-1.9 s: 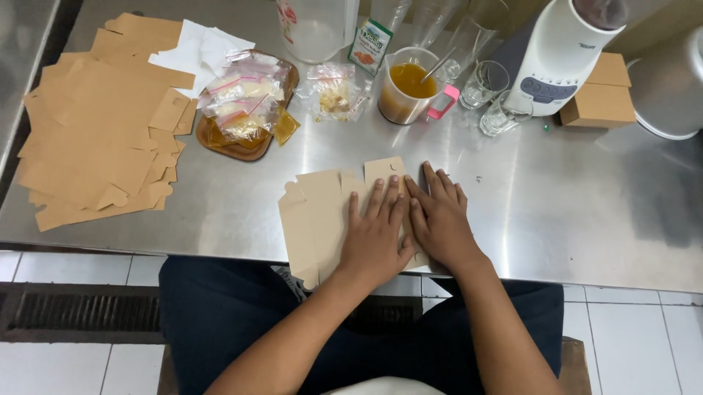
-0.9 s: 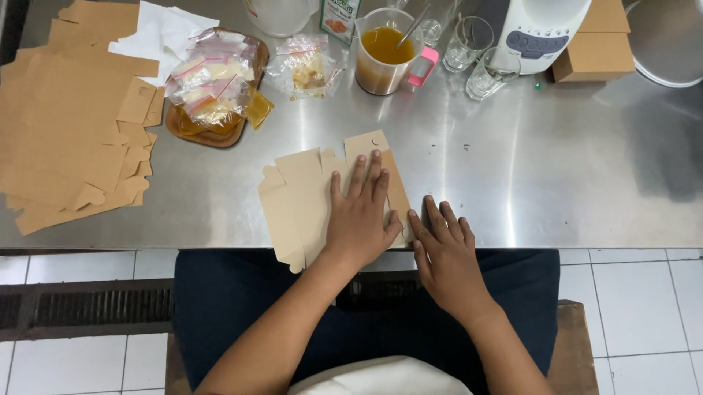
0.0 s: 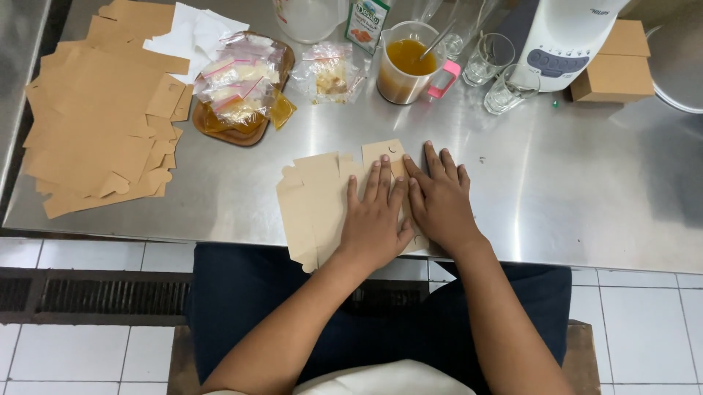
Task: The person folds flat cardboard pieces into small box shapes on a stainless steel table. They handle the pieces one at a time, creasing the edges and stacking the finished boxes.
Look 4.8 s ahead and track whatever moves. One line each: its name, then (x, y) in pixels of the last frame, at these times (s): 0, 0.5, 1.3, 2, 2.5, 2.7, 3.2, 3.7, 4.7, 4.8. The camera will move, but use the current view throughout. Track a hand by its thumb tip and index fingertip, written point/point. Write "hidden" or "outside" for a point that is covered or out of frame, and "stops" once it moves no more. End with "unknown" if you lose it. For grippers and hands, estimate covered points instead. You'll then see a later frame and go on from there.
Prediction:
die-cut brown cardboard box blank: (349, 206) (348, 206) (349, 205) (349, 205) (350, 205) (351, 204) (352, 207) (353, 206) (368, 209) (367, 211)
left hand: (406, 224)/(401, 181) (408, 223)/(400, 181) (406, 223)/(402, 181) (403, 221)/(396, 168) (393, 218)/(391, 163) (393, 217)/(393, 166) (397, 219)/(404, 179) (398, 218)/(410, 183) (405, 282)/(417, 226) (397, 284)/(414, 226)
right hand: (414, 182)/(404, 160) (426, 228)/(415, 200) (422, 206)/(411, 184) (420, 199)/(409, 174) (418, 246)/(409, 237) (422, 241)/(417, 224) (438, 222)/(442, 199) (439, 229)/(439, 214) (439, 211)/(439, 179) (451, 203)/(455, 178)

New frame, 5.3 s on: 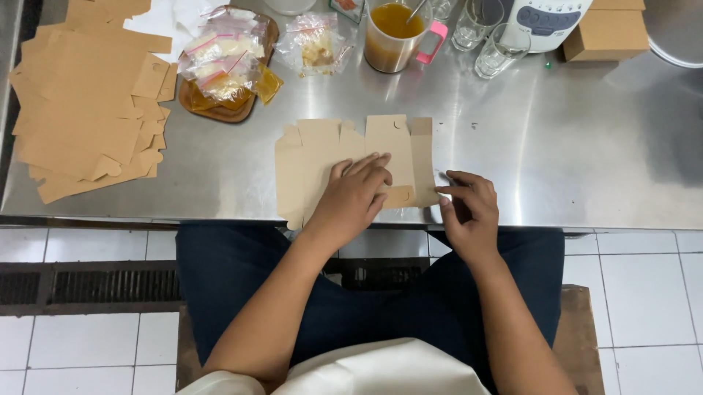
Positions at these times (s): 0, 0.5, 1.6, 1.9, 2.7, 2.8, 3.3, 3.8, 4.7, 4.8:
die-cut brown cardboard box blank: (351, 173) (351, 189) (380, 209) stops
left hand: (383, 198)/(390, 185) (379, 209)/(386, 189) (391, 190)/(399, 163) (392, 189)/(400, 163) (390, 190)/(400, 164) (390, 189)/(400, 164) (394, 190)/(400, 165) stops
right hand: (441, 194)/(436, 190) (435, 191)/(436, 171) (418, 205)/(416, 183) (416, 196)/(412, 170) (408, 172)/(404, 144) (411, 180)/(406, 153) (423, 213)/(418, 183) (408, 174)/(408, 152) (414, 199)/(413, 173) (413, 189)/(410, 164)

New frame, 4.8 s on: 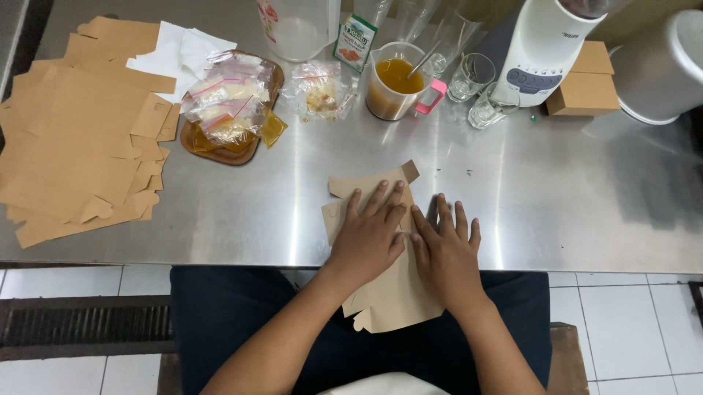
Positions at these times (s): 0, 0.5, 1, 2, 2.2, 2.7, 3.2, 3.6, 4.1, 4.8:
left hand: (401, 234)/(403, 209) (402, 233)/(403, 209) (400, 235)/(403, 210) (401, 234)/(402, 209) (402, 234)/(403, 209) (403, 234)/(404, 210) (403, 236)/(403, 212) (403, 234)/(403, 210) (408, 242)/(404, 212) (411, 249)/(404, 212)
right hand: (416, 235)/(412, 209) (413, 218)/(408, 192) (424, 258)/(420, 228) (418, 240)/(413, 211) (425, 257)/(419, 227) (418, 233)/(413, 207) (413, 215)/(407, 189) (422, 247)/(415, 217) (415, 245)/(414, 220) (413, 216)/(409, 193)

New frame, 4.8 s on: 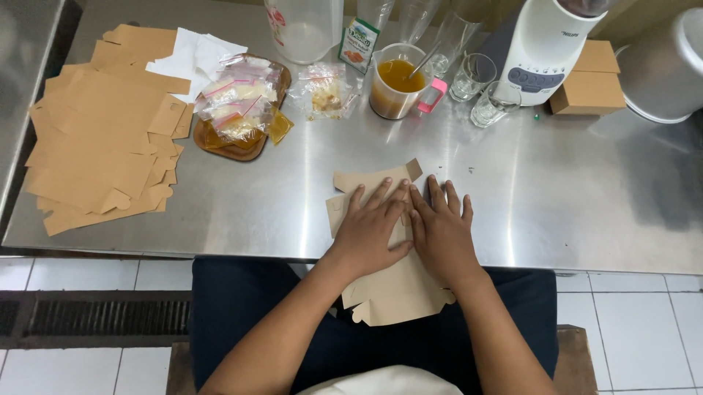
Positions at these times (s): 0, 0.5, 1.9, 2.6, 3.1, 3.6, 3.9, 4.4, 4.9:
die-cut brown cardboard box blank: (388, 247) (387, 246) (421, 195) (403, 192) stops
left hand: (412, 243)/(406, 208) (411, 243)/(406, 207) (385, 237)/(386, 212) (422, 253)/(434, 225) stops
right hand: (414, 211)/(411, 189) (422, 245)/(417, 219) (462, 257)/(459, 246) (444, 250)/(440, 242) (446, 253)/(444, 229) (442, 218)/(439, 202) (445, 241)/(442, 221) (448, 264)/(445, 236) (442, 227)/(440, 205)

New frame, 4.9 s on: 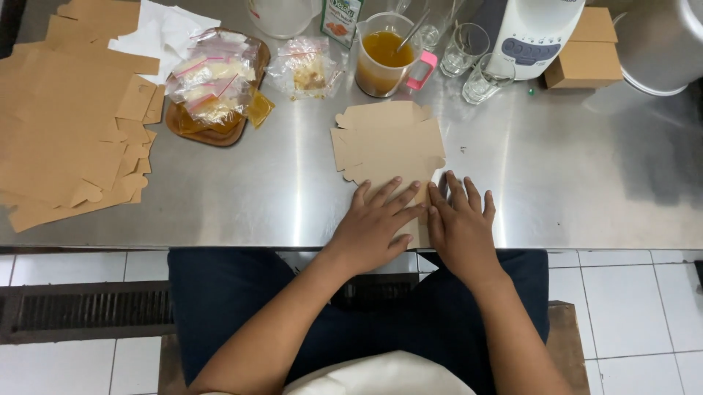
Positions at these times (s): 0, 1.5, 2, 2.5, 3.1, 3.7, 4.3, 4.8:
right hand: (432, 209)/(430, 186) (433, 212)/(428, 185) (442, 250)/(438, 218) (437, 215)/(432, 189) (444, 251)/(437, 221) (440, 224)/(434, 197) (439, 226)/(434, 201) (440, 234)/(434, 205)

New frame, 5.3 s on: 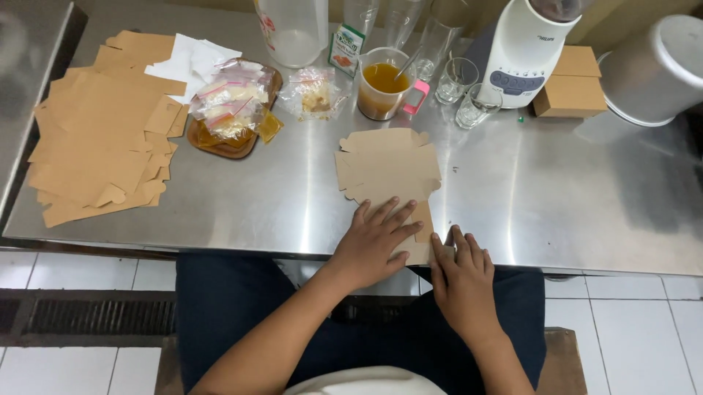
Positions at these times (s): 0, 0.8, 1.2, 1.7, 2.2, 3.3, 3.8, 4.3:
die-cut brown cardboard box blank: (390, 197) (374, 248) (365, 237) (358, 236) (360, 238) (376, 219) (382, 212) (356, 225)
left hand: (408, 253)/(421, 225) (387, 231)/(382, 205) (366, 207)/(356, 184) (362, 205)/(346, 165) (363, 204)/(349, 173) (373, 214)/(379, 192) (368, 216)/(387, 190) (319, 178)/(318, 147)
right hand: (435, 266)/(433, 236) (444, 263)/(460, 245) (410, 222)/(431, 208) (411, 220)/(431, 186) (420, 202)/(421, 202) (430, 205)/(429, 200) (443, 211)/(428, 235) (389, 234)/(383, 217)

